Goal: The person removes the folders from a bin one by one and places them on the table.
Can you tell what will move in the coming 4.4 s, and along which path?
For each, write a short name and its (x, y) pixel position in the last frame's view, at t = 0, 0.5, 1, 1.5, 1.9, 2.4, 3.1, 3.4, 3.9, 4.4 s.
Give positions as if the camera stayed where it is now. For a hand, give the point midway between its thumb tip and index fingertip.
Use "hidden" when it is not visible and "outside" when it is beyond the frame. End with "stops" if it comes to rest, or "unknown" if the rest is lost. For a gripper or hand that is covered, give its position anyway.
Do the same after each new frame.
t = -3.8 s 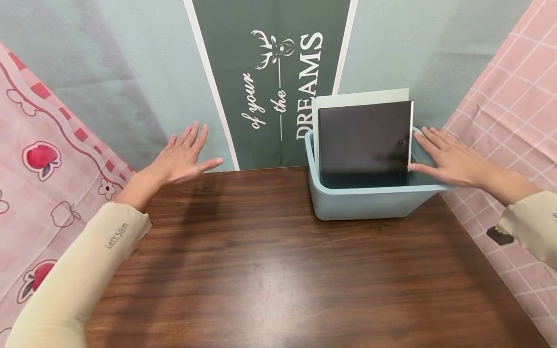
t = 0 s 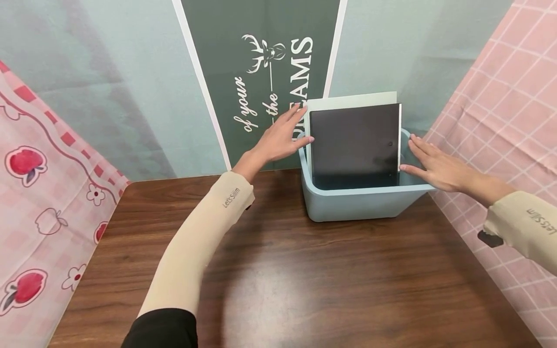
left hand: (315, 120) (323, 120) (326, 125) unknown

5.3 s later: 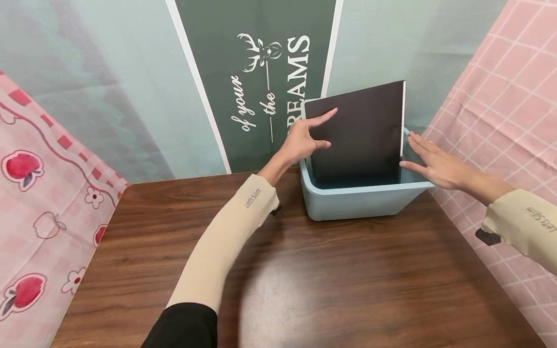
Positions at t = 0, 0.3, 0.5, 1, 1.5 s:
black folder: (356, 142) (351, 137) (346, 131) (337, 121) (325, 118)
left hand: (341, 127) (334, 119) (328, 115) (315, 109) (301, 109)

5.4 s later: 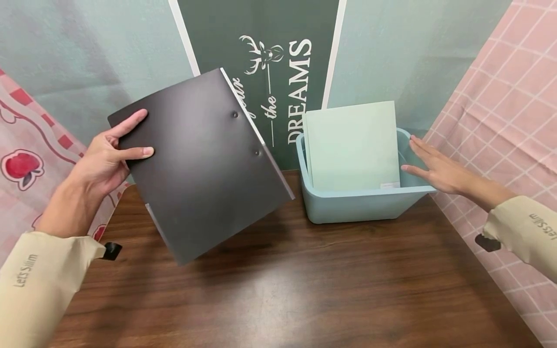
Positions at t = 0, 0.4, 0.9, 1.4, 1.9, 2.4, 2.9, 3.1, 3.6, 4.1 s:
black folder: hidden (193, 178) (192, 198) (191, 206) (184, 212) (177, 215) (166, 218) (164, 218) (158, 219) (151, 221)

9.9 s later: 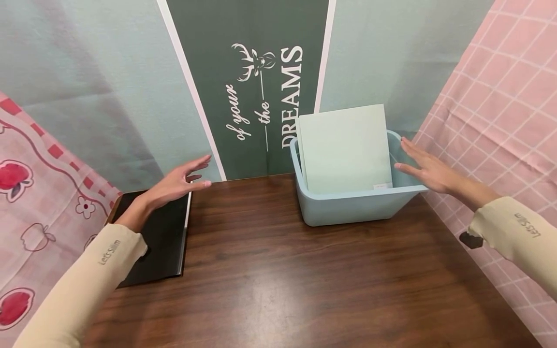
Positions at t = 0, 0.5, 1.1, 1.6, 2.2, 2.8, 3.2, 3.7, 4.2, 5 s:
left hand: (214, 169) (229, 166) (243, 162) (253, 160) (260, 158) (272, 150) (278, 146) (286, 141) (295, 136) (306, 129)

